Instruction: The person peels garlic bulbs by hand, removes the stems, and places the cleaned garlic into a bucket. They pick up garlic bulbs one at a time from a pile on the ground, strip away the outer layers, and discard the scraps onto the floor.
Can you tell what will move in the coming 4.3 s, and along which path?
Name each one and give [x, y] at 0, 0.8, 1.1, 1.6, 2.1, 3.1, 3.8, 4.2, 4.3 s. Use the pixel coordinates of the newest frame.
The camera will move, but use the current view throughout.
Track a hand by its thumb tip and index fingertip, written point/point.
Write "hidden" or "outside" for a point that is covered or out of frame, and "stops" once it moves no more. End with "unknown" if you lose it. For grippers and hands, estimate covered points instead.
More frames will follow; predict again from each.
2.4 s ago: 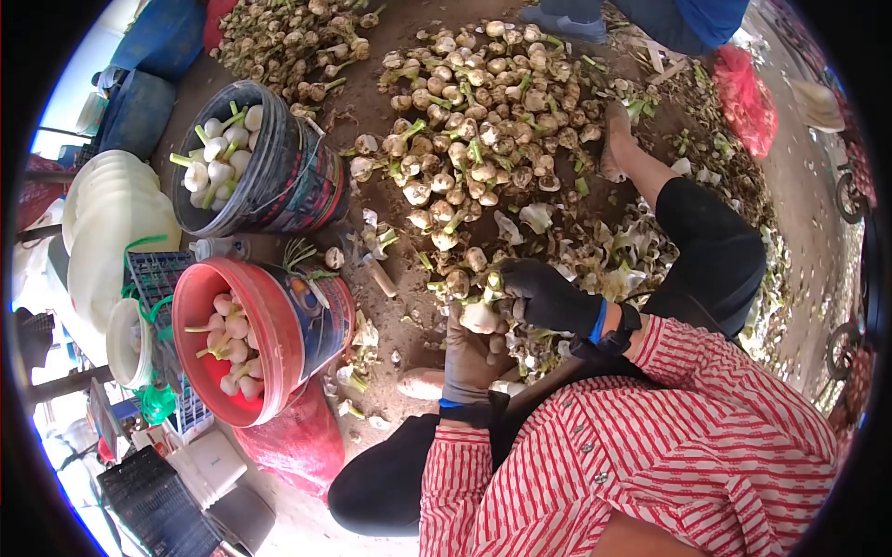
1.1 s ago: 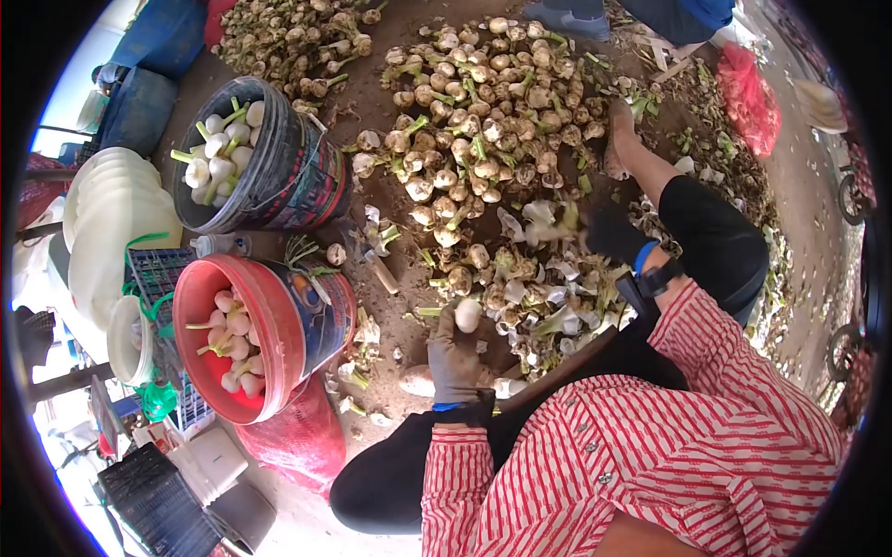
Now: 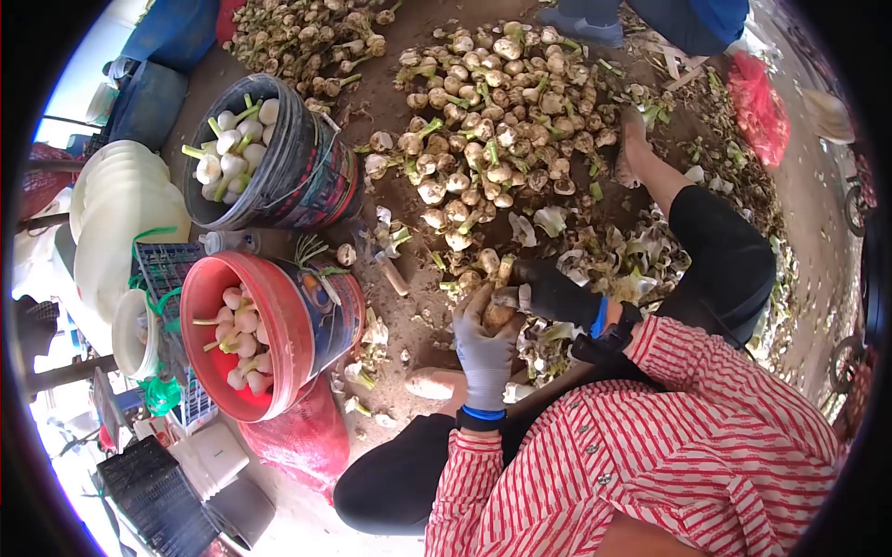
garlic bulb with stem: [498, 312] [493, 300] [500, 316] [465, 326] [455, 302] hidden hidden hidden hidden
garlic bulb with stem: [489, 260] [489, 260] [489, 260] [489, 260] [489, 260] [489, 262] [484, 302] [479, 308] [471, 307]
left hand: [521, 316]/[489, 288] [486, 311]/[490, 292] [490, 322]/[484, 307] [448, 322]/[469, 307] [444, 317]/[447, 300] [426, 306]/[430, 289] [498, 308]/[467, 278] [471, 320]/[461, 281] [453, 316]/[457, 282]
right hand: [497, 297]/[506, 291] [512, 292]/[510, 279] [529, 295]/[526, 295] [527, 347]/[517, 350] [571, 288]/[558, 273] [497, 265]/[489, 248] [484, 286]/[475, 282] [496, 285]/[488, 280] [492, 283]/[487, 275]

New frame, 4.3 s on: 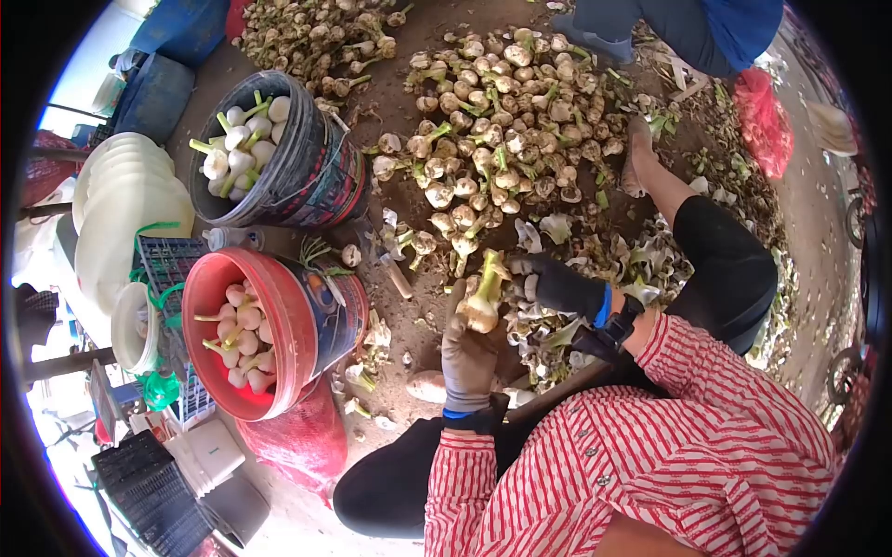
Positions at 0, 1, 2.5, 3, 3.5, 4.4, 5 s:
garlic bulb with stem: [479, 312] [481, 314] [485, 319] [469, 325] [453, 320] hidden hidden
garlic bulb with stem: hidden hidden hidden hidden hidden [475, 280] [493, 272]
left hand: [462, 320]/[466, 286] [495, 314]/[470, 296] [471, 305]/[476, 304] [457, 317]/[471, 304] [446, 318]/[458, 303] [355, 251]/[352, 252] [511, 294]/[482, 251]
right hand: [501, 288]/[495, 280] [520, 301]/[512, 307] [523, 310]/[492, 283] [538, 295]/[513, 284] [499, 372]/[491, 362] [496, 298]/[486, 283] [512, 240]/[497, 235]

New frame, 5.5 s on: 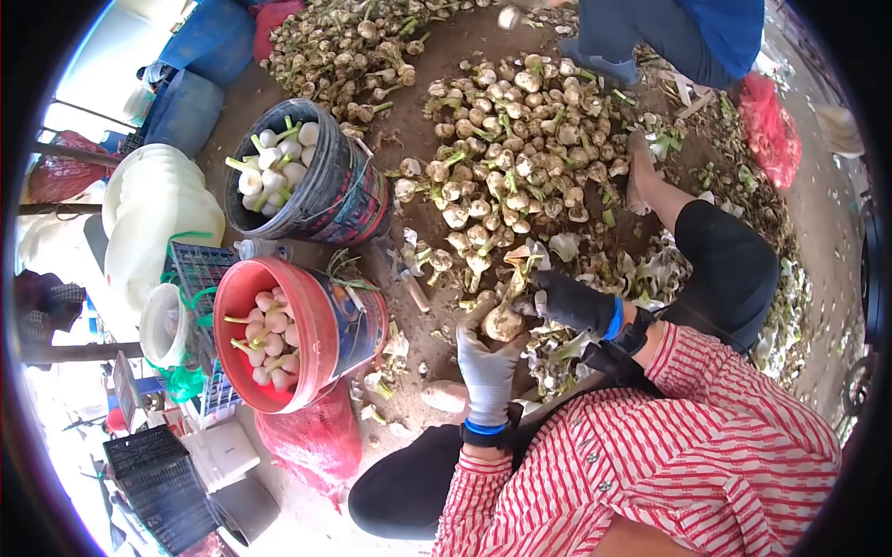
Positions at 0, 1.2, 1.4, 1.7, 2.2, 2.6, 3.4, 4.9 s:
garlic bulb with stem: [503, 322] [492, 322] [498, 319] [499, 322] [480, 328] [434, 327] [270, 287] hidden
large garlic bulb with stem: hidden hidden hidden hidden hidden hidden [507, 280] [478, 299]
left hand: [527, 334]/[490, 306] [498, 331]/[490, 298] [492, 335]/[493, 294] [506, 323]/[491, 288] [484, 328]/[481, 312] [428, 329]/[425, 317] [351, 396]/[349, 371] [458, 313]/[466, 279]
right hand: [521, 307]/[509, 294] [535, 279]/[524, 278] [560, 287]/[551, 275] [518, 305]/[510, 304] [511, 321]/[498, 308] [527, 323]/[508, 315] [515, 292]/[503, 277] [504, 284]/[491, 270]

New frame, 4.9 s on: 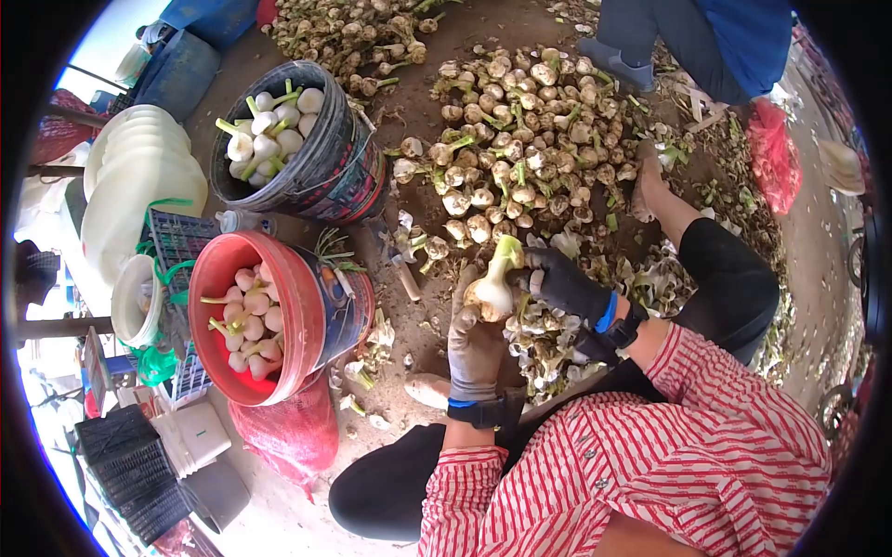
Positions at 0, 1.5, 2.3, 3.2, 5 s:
large garlic bulb with stem: [489, 297] [450, 300] [252, 202] [221, 155] [221, 155]
garlic bulb with stem: [505, 230] [505, 230] [502, 230] [482, 282] [465, 296]
left hand: [472, 311]/[479, 274] [429, 308]/[454, 291] [289, 288]/[313, 245] [497, 297]/[467, 265] [447, 288]/[458, 280]
right hand: [517, 282]/[504, 265] [579, 263]/[562, 247] [526, 265]/[511, 250] [494, 272]/[486, 263] [574, 259]/[532, 241]

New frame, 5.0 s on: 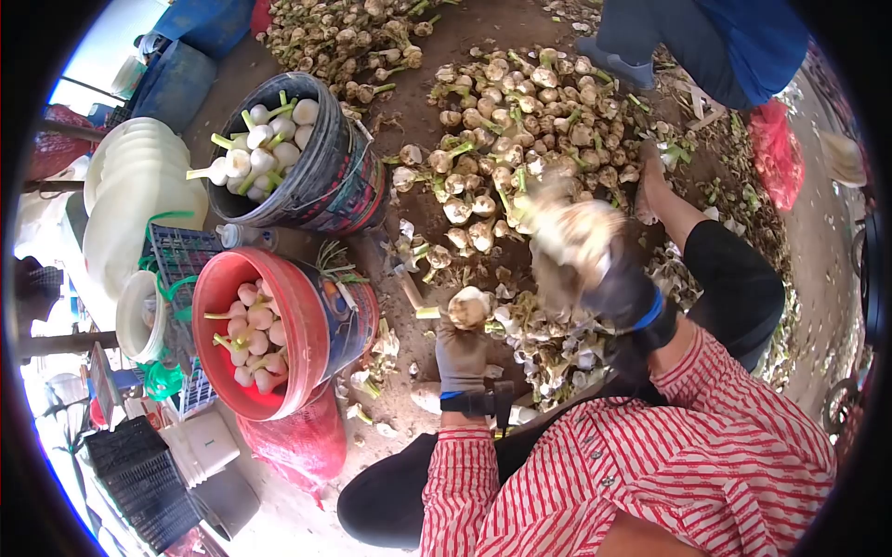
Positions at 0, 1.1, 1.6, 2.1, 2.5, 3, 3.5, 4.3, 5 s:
garlic bulb with stem: [468, 308] [494, 306] [489, 318] [472, 313] [481, 310] [214, 139] [236, 125] stops
garlic bulb with stem: [439, 258] [439, 258] [439, 258] [439, 258] [439, 258] [439, 258] [445, 281] [481, 309] [478, 310]
left hand: [450, 302]/[460, 294] [470, 293]/[480, 292] [456, 297]/[486, 290] [433, 301]/[471, 301] [446, 302]/[471, 298] [289, 299]/[313, 262] [451, 286]/[421, 279] [500, 319]/[466, 283] [493, 315]/[463, 280]
right hand: [577, 279]/[534, 259] [515, 305]/[507, 295] [502, 314]/[486, 290] [536, 290]/[522, 273] [504, 300]/[491, 287] [464, 275]/[448, 262] [452, 273]/[447, 265] [503, 284]/[487, 277] [495, 284]/[486, 278]

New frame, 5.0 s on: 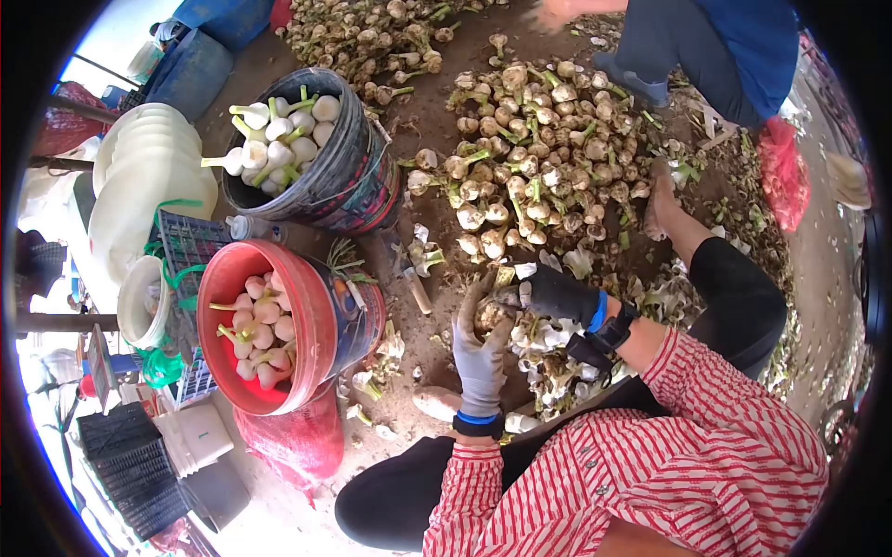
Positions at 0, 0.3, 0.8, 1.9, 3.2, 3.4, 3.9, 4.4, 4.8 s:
garlic bulb with stem: [489, 316] [487, 312] [485, 306] [501, 296] [484, 332] [448, 311] [365, 254] [270, 185] [270, 185]
garlic bulb with stem: hidden hidden hidden hidden hidden hidden [489, 306] [494, 309] [505, 316]
left hand: [507, 321]/[478, 285] [460, 318]/[470, 290] [481, 310]/[471, 292] [505, 321]/[487, 286] [498, 324]/[492, 301] [432, 310]/[444, 296] [410, 304]/[418, 290] [513, 313]/[482, 280] [518, 327]/[492, 286]
right hand: [509, 291]/[499, 285] [515, 289]/[500, 268] [527, 285]/[516, 275] [534, 286]/[526, 288] [526, 345]/[512, 335] [557, 338]/[543, 325] [497, 319]/[489, 300] [507, 291]/[507, 281] [510, 300]/[506, 291]

